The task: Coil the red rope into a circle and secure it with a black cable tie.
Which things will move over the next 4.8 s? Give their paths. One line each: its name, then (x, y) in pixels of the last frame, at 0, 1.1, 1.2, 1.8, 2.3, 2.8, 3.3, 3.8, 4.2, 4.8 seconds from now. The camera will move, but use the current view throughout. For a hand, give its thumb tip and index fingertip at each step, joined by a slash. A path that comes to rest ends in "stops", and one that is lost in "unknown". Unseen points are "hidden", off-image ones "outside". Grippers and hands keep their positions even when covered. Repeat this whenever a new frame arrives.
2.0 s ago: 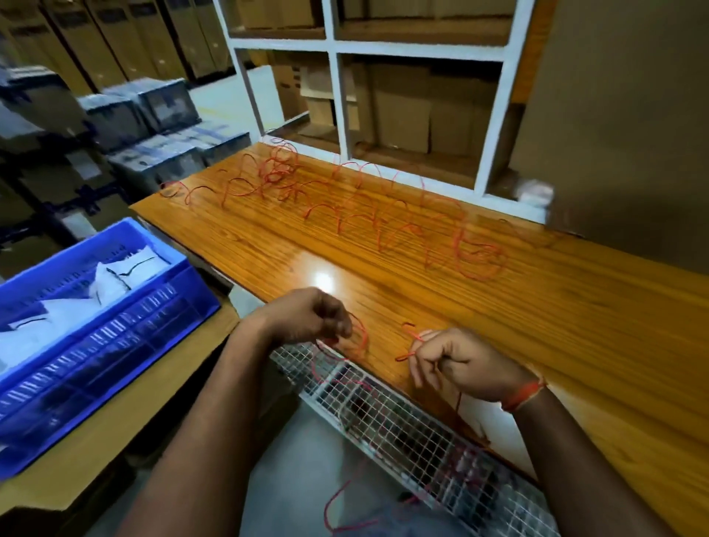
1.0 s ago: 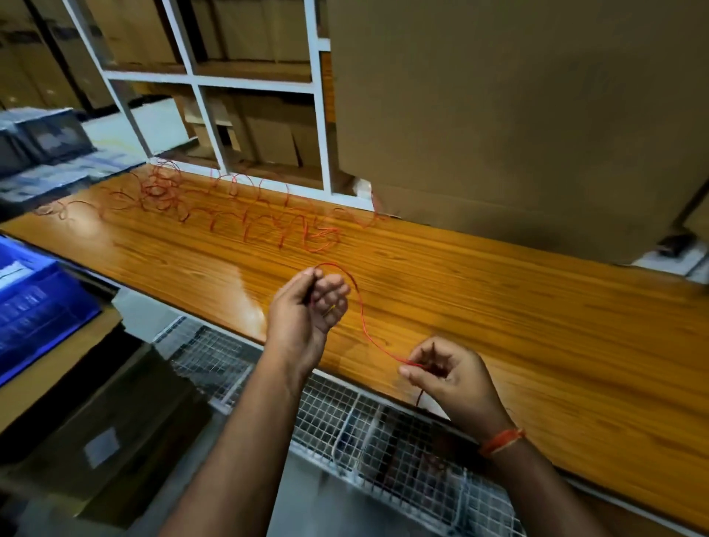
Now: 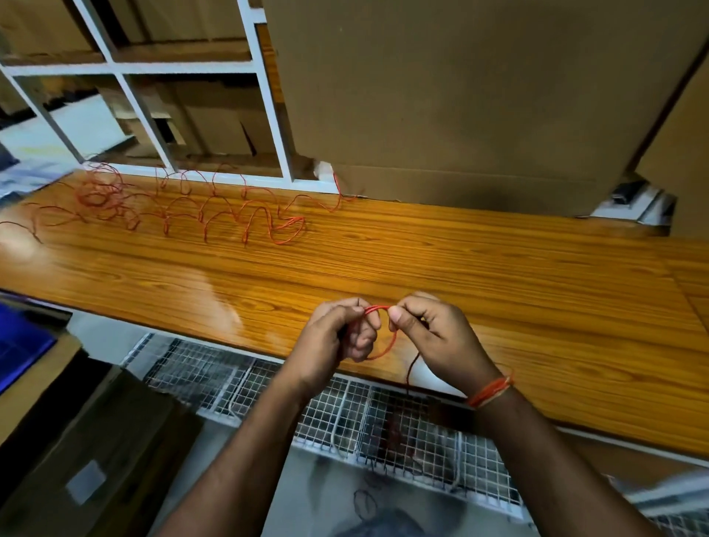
thin red rope: (379, 328) (398, 394) (407, 414) (453, 487) (396, 437) (346, 474) (363, 503) (363, 466) (383, 486) (336, 420)
left hand: (366, 309)/(379, 324) (371, 389)/(365, 412) (385, 413)/(381, 438) (443, 503)/outside (368, 425)/(377, 452) (329, 401)/(340, 419) (351, 451)/(333, 469) (355, 448)/(366, 476) (370, 450)/(369, 475) (305, 375)/(311, 384)
right hand: (393, 308)/(395, 330) (433, 425)/(438, 436) (416, 451)/(415, 468) outside (456, 508)/(450, 513) (411, 508)/(408, 515) (388, 472)/(402, 401) (387, 441)/(379, 424) (393, 448)/(396, 470) (398, 484)/(390, 477)

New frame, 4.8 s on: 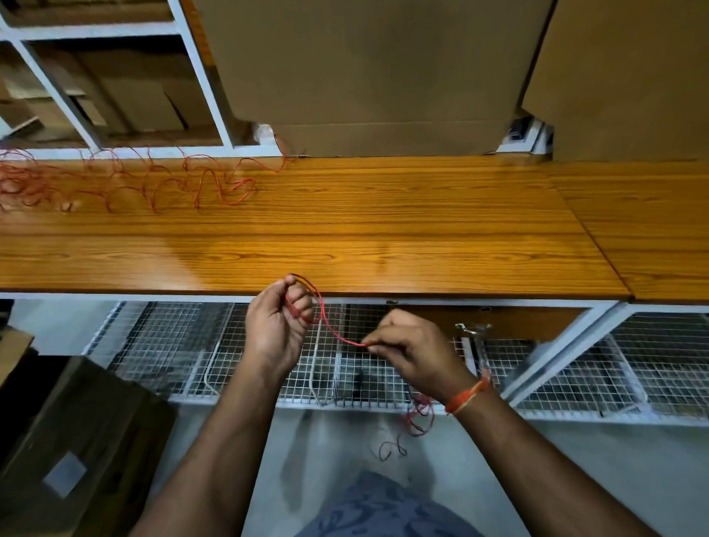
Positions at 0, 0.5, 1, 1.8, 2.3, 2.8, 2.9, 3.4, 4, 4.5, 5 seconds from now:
thin red rope: (317, 308) (349, 310) (358, 321) (339, 324) (352, 336) (342, 341) (342, 338) (347, 339) (348, 342) (350, 348) (351, 349)
left hand: (285, 281)/(292, 281) (338, 292)/(346, 312) (343, 291)/(354, 312) (328, 289)/(338, 290) (336, 293)/(331, 328) (316, 324)/(322, 339) (319, 330)/(324, 344) (333, 329)/(325, 348) (334, 333)/(325, 354) (338, 322)/(332, 341) (322, 326)/(321, 349)
right hand: (372, 344)/(366, 341) (361, 289)/(358, 266) (360, 293)/(366, 320) (356, 336)/(348, 333) (390, 311)/(379, 317) (352, 376)/(347, 340) (376, 335)/(367, 340) (398, 322)/(390, 343) (425, 311)/(410, 301) (357, 366)/(370, 315) (383, 343)/(380, 364)

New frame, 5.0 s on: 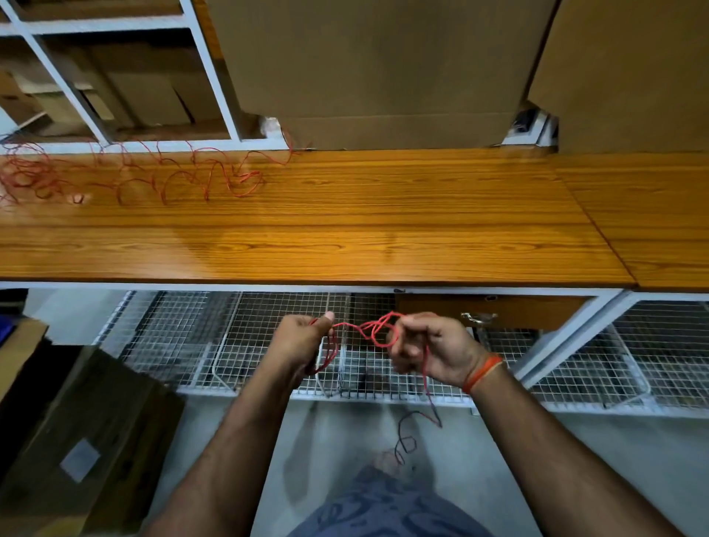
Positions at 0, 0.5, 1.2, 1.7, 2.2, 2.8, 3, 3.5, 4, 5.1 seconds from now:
thin red rope: (361, 332) (358, 316) (347, 307) (363, 318) (373, 304) (359, 312) (357, 315) (366, 314) (367, 310) (366, 323)
left hand: (332, 311)/(332, 333) (316, 307)/(320, 329) (301, 299)/(308, 316) (337, 298)/(336, 316) (364, 299)/(352, 313) (350, 302)/(353, 314) (339, 306)/(350, 314) (360, 304)/(367, 320) (362, 294)/(356, 312) (362, 311)/(358, 327)
right hand: (393, 326)/(390, 346) (430, 303)/(422, 317) (421, 312)/(409, 320) (396, 319)/(393, 330) (392, 310)/(386, 313) (382, 318)/(389, 324) (392, 307)/(392, 310) (386, 317)/(390, 319) (395, 322)/(382, 305) (374, 331)/(372, 297)

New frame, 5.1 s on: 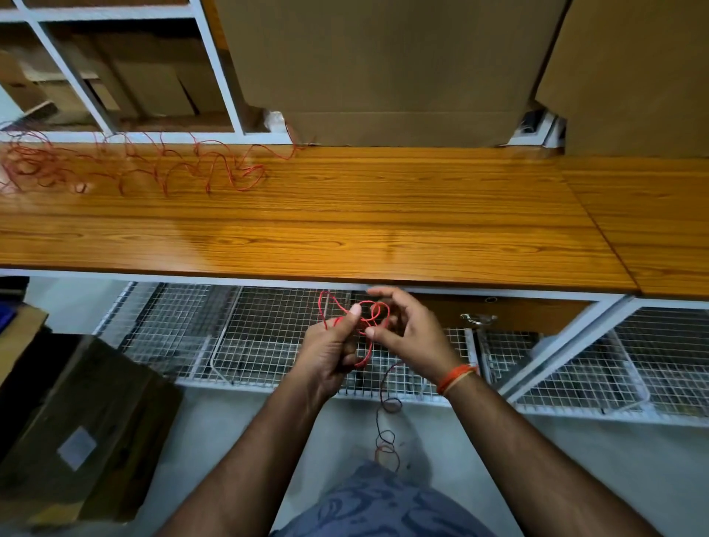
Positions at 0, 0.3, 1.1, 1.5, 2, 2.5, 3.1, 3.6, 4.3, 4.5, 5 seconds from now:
thin red rope: (363, 321) (364, 320) (358, 311) (356, 314) (352, 332) (353, 359) (352, 345) (369, 339) (365, 340) (384, 314) (366, 314)
left hand: (360, 309)/(355, 325) (370, 316)/(364, 329) (367, 323)/(346, 339) (360, 337)/(345, 344) (346, 326)/(337, 346) (342, 325)/(339, 342) (339, 318)/(356, 344) (338, 309)/(341, 327) (351, 293)/(366, 300) (378, 291)/(387, 311) (357, 281)/(351, 305)
right hand: (370, 329)/(370, 295) (388, 300)/(382, 308) (392, 308)/(380, 309) (389, 301)/(376, 309) (395, 329)/(391, 336) (366, 348)/(359, 309) (365, 334)/(354, 337) (436, 350)/(434, 353) (417, 348)/(414, 349) (397, 322)/(400, 318) (390, 326)/(387, 337)

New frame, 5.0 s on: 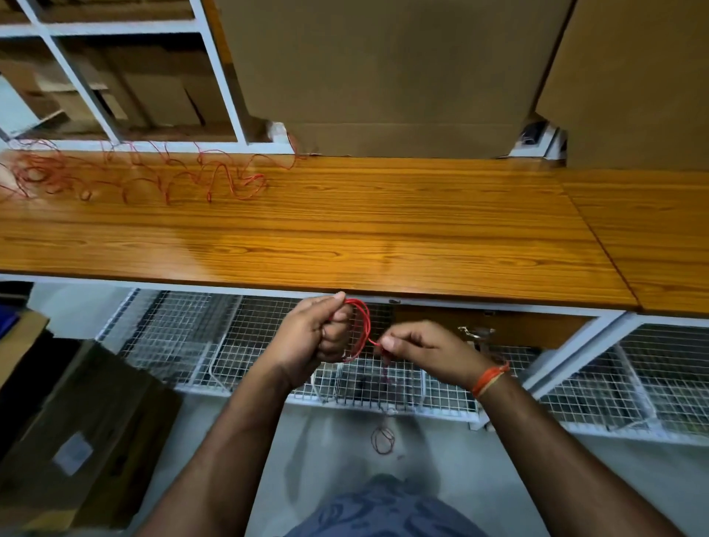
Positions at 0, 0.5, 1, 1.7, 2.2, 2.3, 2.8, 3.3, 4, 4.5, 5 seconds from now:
thin red rope: (357, 328) (360, 340) (375, 350) (362, 339) (327, 318) (324, 328) (351, 316) (372, 327) (377, 326) (371, 332) (326, 311)
left hand: (347, 295)/(340, 319) (359, 305)/(350, 328) (365, 321)/(357, 345) (342, 308)/(365, 316) (296, 288)/(326, 280) (306, 290)/(330, 287) (340, 295)/(362, 302) (359, 298)/(363, 324) (361, 298)/(379, 310) (358, 298)/(371, 317) (302, 286)/(295, 291)
right hand: (381, 340)/(378, 351) (380, 400)/(384, 413) (424, 363)/(422, 369) (408, 354)/(403, 353) (409, 367)/(399, 366) (393, 360)/(383, 359) (374, 327)/(370, 316) (384, 299)/(377, 295) (396, 300)/(390, 300) (386, 300)/(380, 304) (418, 342)/(416, 338)

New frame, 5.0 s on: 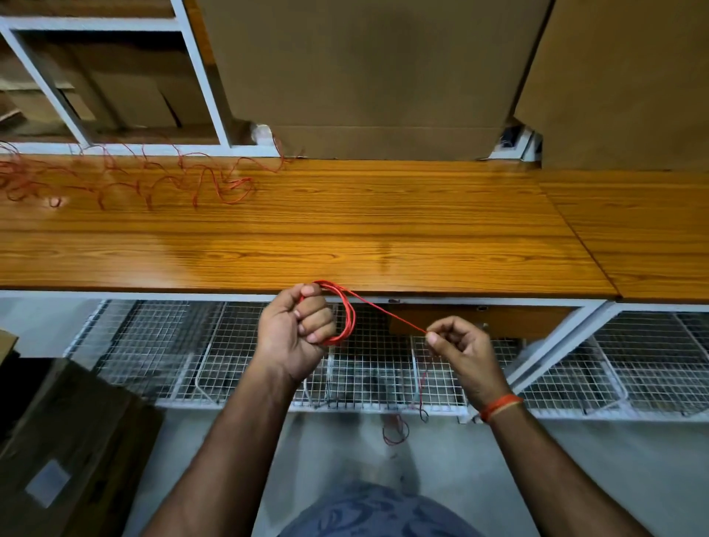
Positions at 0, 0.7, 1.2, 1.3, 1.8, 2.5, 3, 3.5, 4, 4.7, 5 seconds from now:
thin red rope: (337, 312) (311, 312) (329, 312) (337, 316) (381, 321) (484, 323) (452, 306) (374, 295) (425, 324) (412, 326) (408, 347)
left hand: (313, 288)/(309, 294) (309, 287)/(315, 310) (309, 273)/(313, 301) (317, 278)/(323, 305) (368, 287)/(388, 315) (472, 291)/(483, 307) (430, 274)/(443, 295) (346, 264)/(367, 279) (413, 298)/(415, 326) (409, 293)/(401, 319) (404, 315)/(403, 339)
right hand: (426, 339)/(425, 335) (319, 298)/(309, 283) (352, 280)/(332, 290) (359, 280)/(343, 300) (408, 283)/(397, 312) (499, 282)/(490, 312) (481, 294)/(467, 318) (440, 336)/(434, 335) (430, 298)/(429, 289) (419, 362)/(413, 371) (451, 371)/(444, 379)

